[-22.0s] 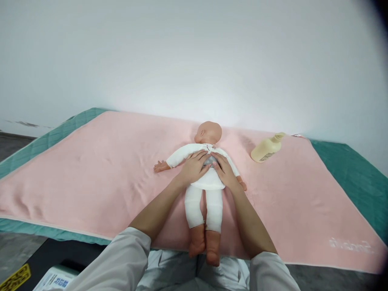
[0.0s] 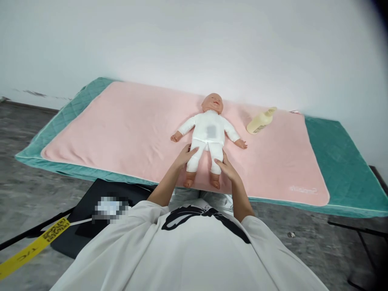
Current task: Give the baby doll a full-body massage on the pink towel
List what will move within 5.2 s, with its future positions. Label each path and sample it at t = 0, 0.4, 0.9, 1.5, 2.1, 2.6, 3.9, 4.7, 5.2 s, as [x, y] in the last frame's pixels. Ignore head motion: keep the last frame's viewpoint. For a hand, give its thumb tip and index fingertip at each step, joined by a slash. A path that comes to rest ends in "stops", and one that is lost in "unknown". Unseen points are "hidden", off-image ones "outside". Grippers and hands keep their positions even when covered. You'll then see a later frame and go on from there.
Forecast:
left hand: [199, 147]/[197, 144] [195, 138]/[191, 131] [207, 98]/[201, 95] [208, 91]/[208, 98] [208, 94]/[204, 95] [210, 98]/[204, 97] [208, 94]/[204, 95] [208, 96]/[204, 96] [205, 95]/[203, 96]
right hand: [215, 158]/[220, 146] [228, 145]/[233, 138] [227, 101]/[227, 100] [221, 95]/[219, 96] [217, 96]/[217, 96] [214, 98]/[218, 98] [214, 98]/[219, 96] [216, 99]/[218, 96] [218, 101]/[218, 97]

